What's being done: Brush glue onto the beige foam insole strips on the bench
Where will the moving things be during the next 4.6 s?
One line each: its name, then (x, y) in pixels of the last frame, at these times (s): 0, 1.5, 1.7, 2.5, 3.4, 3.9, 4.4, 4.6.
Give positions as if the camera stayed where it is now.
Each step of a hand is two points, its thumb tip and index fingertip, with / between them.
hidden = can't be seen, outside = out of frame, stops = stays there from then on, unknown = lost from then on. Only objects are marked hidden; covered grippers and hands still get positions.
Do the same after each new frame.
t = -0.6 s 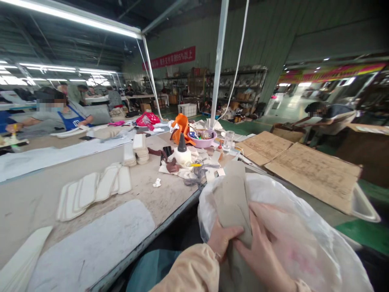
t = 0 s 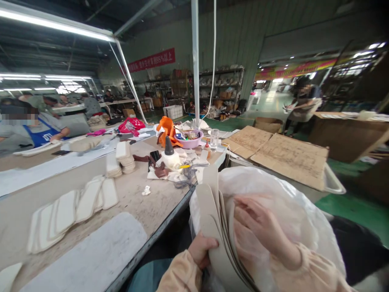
stack of beige foam insole strips: (220, 235) (222, 240) (221, 239) (226, 237) (233, 238) (238, 239) stops
single beige foam insole strip: hidden (305, 189) (277, 216) (270, 262) (272, 269) hidden hidden hidden
left hand: (219, 245)/(223, 223) (207, 228)/(225, 234) (207, 228)/(225, 234) (215, 232)/(225, 234) (230, 240)/(237, 235) (233, 239)/(241, 234) (230, 240)/(239, 234) (236, 240)/(243, 238)
right hand: (238, 211)/(233, 200) (317, 187)/(312, 176) (285, 194)/(283, 183) (267, 254)/(269, 260) (248, 220)/(252, 222) (253, 221)/(258, 203) (253, 222)/(254, 204) (249, 230)/(245, 215)

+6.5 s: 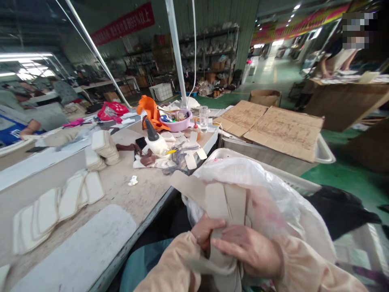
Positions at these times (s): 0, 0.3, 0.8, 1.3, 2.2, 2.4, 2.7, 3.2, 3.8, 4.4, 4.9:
stack of beige foam insole strips: (225, 217) (216, 223) (209, 203) (74, 220) (79, 239) (81, 239) (77, 239) (74, 239) (85, 229) (109, 214) (117, 210)
right hand: (229, 262)/(212, 247) outside/(198, 287) (212, 223)/(226, 196) (98, 217)/(82, 195) (104, 219)/(87, 223) (106, 218)/(89, 221) (106, 217)/(88, 213) (104, 220)/(88, 220) (95, 209)/(101, 209) (130, 190)/(128, 191) (134, 183)/(131, 173)

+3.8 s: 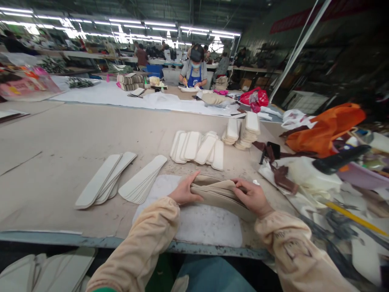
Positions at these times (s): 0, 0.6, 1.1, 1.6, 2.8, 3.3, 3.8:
stack of beige foam insole strips: (216, 192) (233, 200) (236, 200) (223, 199) (216, 209) (218, 207) (211, 213)
left hand: (202, 201)/(199, 171) (207, 196)/(208, 187) (209, 192)/(207, 186) (212, 202)/(210, 191) (191, 215)/(188, 192) (199, 214)/(195, 197) (194, 204)/(186, 197)
right hand: (235, 188)/(236, 191) (266, 201)/(261, 198) (267, 194)/(268, 180) (233, 204)/(233, 175) (248, 225)/(243, 197) (239, 218)/(250, 194) (234, 205)/(239, 198)

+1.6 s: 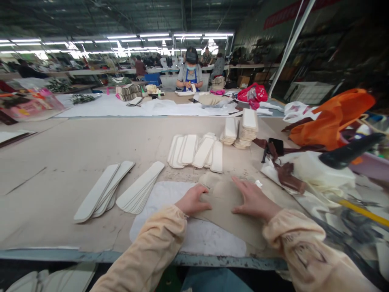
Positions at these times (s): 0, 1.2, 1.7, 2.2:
stack of beige foam insole strips: (224, 204) (216, 216) (217, 214) (210, 220)
left hand: (211, 209)/(209, 196) (189, 224)/(185, 200) (196, 223)/(192, 204) (192, 212)/(184, 204)
right hand: (234, 209)/(232, 178) (251, 232)/(243, 201) (240, 225)/(251, 197) (235, 211)/(241, 202)

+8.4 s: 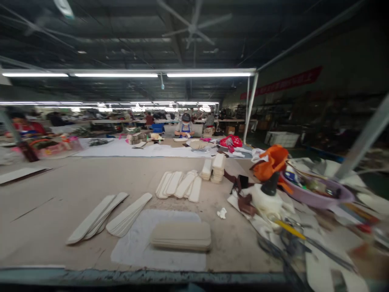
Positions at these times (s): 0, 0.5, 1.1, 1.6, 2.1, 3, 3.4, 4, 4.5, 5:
smaller stack of beige foam insole strips: hidden hidden hidden (169, 285) (144, 251) (179, 199) (188, 208) (184, 220) (183, 228) (185, 231)

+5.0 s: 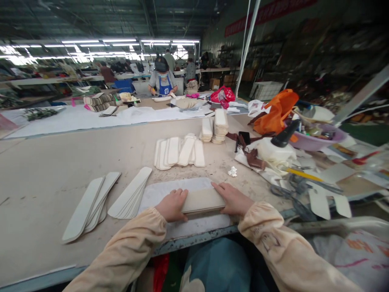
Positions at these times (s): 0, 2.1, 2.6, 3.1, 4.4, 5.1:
yellow-handled glue brush: (301, 174) (313, 170) (284, 181) (246, 196) (241, 195) (194, 208)
left hand: (184, 220)/(187, 198) (174, 211)/(170, 196) (174, 210)/(170, 196) (182, 221)/(173, 193) stops
right hand: (222, 211)/(211, 183) (307, 165)/(306, 166) unknown

